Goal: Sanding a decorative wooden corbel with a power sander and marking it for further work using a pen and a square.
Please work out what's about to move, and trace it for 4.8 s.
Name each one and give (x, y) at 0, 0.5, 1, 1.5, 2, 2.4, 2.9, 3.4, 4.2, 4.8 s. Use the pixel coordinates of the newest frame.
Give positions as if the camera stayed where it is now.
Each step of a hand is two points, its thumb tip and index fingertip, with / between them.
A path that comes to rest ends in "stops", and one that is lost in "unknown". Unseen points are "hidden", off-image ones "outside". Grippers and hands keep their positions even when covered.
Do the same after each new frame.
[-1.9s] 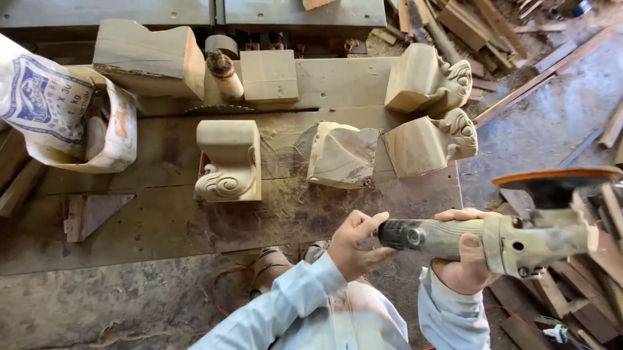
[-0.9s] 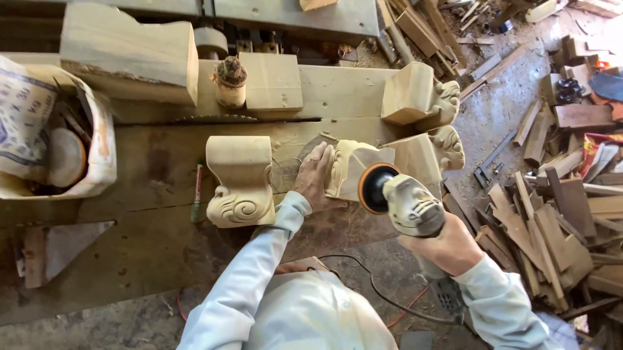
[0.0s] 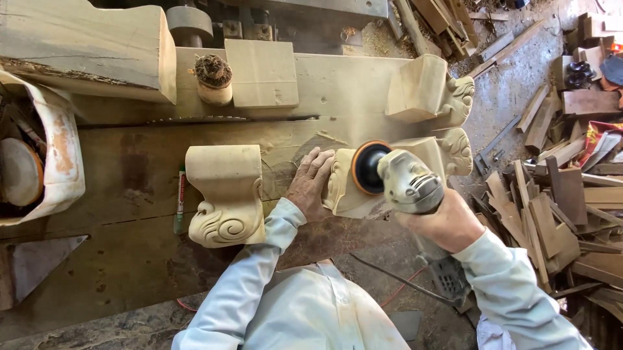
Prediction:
power sander with orange disc: (412, 191) (397, 226) (416, 246) (421, 244) (418, 243) (426, 230) (431, 228) (414, 226) (414, 223) (412, 240)
carved wooden corbel: (358, 183) (361, 183) (367, 186) stops
left hand: (340, 211)/(335, 158) (336, 212)/(336, 158) (350, 217)/(337, 168) (344, 216)/(340, 170) stops
right hand: (393, 216)/(400, 200) (383, 258)/(390, 233) (399, 273)/(406, 261) (398, 270)/(408, 251) (400, 271)/(406, 253) (404, 259)/(413, 240) (415, 252)/(420, 240) (395, 255)/(405, 240) (395, 251)/(405, 235) (393, 266)/(403, 251)

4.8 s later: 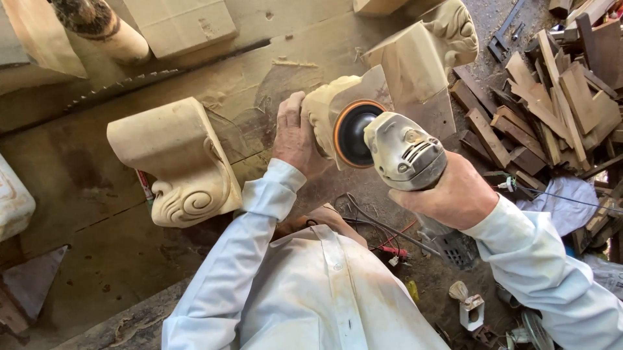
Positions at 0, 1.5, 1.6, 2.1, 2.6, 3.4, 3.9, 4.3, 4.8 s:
power sander with orange disc: (407, 159) (395, 168) (395, 170) (408, 159) (432, 143) (396, 166) (403, 157) (408, 140) (404, 134)
left hand: (331, 153)/(313, 97) (330, 144)/(306, 93) (333, 143)/(307, 93) (322, 153)/(309, 93) (318, 150)/(310, 94) (323, 154)/(310, 93) stops
right hand: (390, 196)/(399, 175) (380, 205)/(388, 192) (380, 205)/(390, 197) (394, 195)/(399, 176) (415, 182)/(423, 167) (384, 205)/(392, 186) (389, 193)/(398, 177) (392, 175)/(399, 161) (391, 179)/(396, 157)

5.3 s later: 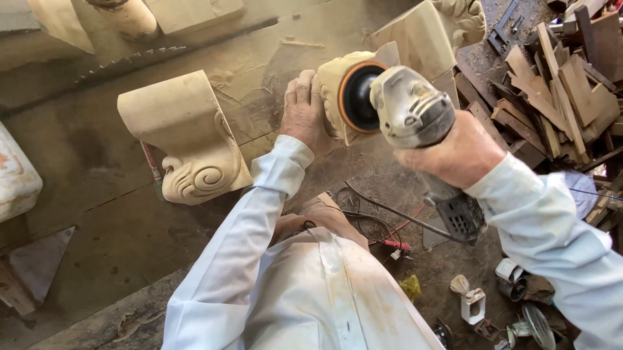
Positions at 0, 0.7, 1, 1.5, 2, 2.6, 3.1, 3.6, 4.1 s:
power sander with orange disc: (415, 117) (414, 143) (410, 149) (408, 147) (411, 146) (420, 134) (497, 130) (425, 129) (418, 123)
left hand: (335, 139)/(318, 74) (344, 127)/(317, 74) (335, 122)/(317, 75) (339, 124)/(317, 75) (352, 134)/(319, 74) (349, 136)/(317, 75) (323, 128)/(315, 78) (317, 135)/(316, 72) (316, 141)/(323, 72)
right hand: (399, 165)/(401, 146) (399, 178)/(407, 170) (395, 183)/(406, 174) (392, 181)/(404, 170) (396, 182)/(402, 165) (404, 173)/(410, 156) (473, 162)/(478, 146) (413, 170)/(426, 142) (409, 161)/(414, 133)

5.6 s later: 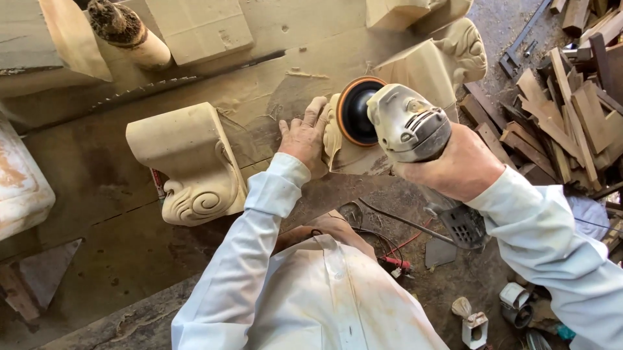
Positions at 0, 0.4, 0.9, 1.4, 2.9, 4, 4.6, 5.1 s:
power sander with orange disc: (411, 131) (422, 153) (429, 154) (410, 171) (421, 166) (463, 161) (435, 157) (424, 153)
left hand: (316, 166)/(327, 106) (328, 161)/(329, 105) (330, 158)/(329, 105) (321, 164)/(329, 105) (341, 166)/(332, 106) (346, 160)/(334, 108) (344, 168)/(338, 109) (345, 169)/(340, 110)
right hand: (393, 170)/(401, 147) (407, 186)/(412, 170) (415, 189)/(419, 177) (393, 209)/(406, 181) (402, 201)/(415, 180) (439, 198)/(443, 180) (399, 203)/(417, 175) (397, 193)/(411, 171)

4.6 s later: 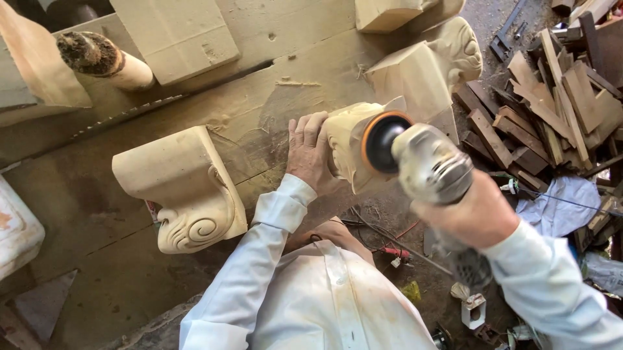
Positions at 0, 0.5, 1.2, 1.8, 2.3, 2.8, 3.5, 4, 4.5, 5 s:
power sander with orange disc: (433, 172) (422, 168) (417, 161) (422, 192) (418, 199) (418, 175) (428, 178) (423, 191) (427, 166) (418, 200)
left hand: (340, 178)/(331, 121) (341, 179)/(333, 121) (339, 180)/(333, 120) (339, 176)/(334, 120) (341, 178)/(332, 120) (339, 179)/(332, 120) (345, 167)/(332, 120) (350, 170)/(332, 120) (340, 177)/(332, 120) (340, 178)/(333, 120)
right hand: (399, 221)/(415, 189) (396, 211)/(410, 186) (404, 200)/(409, 178) (406, 231)/(412, 207) (404, 236)/(415, 211) (403, 212)/(413, 192) (412, 214)/(416, 198) (405, 223)/(413, 206) (409, 205)/(419, 186) (399, 239)/(410, 213)

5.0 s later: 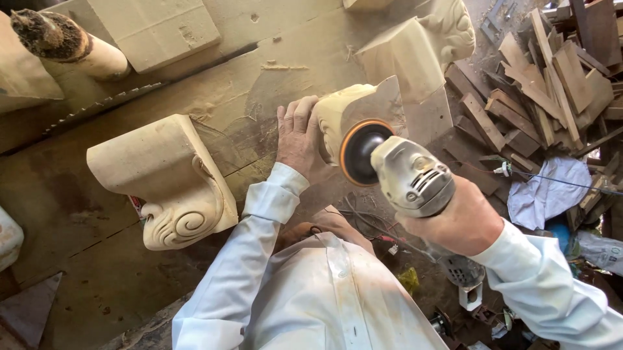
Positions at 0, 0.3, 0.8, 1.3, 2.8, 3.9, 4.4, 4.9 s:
power sander with orange disc: (414, 183) (414, 178) (409, 160) (423, 167) (422, 174) (415, 140) (424, 159) (417, 147)
left hand: (333, 165)/(322, 104) (333, 160)/(323, 103) (335, 166)/(322, 104) (348, 162)/(323, 104) (336, 167)/(323, 104) (330, 165)/(324, 103) stops
right hand: (395, 223)/(406, 197) (397, 217)/(409, 191) (395, 200)/(397, 177) (408, 204)/(414, 193) (406, 221)/(417, 199) (403, 185)/(405, 161) (405, 198)/(413, 178) (402, 196)/(410, 170)

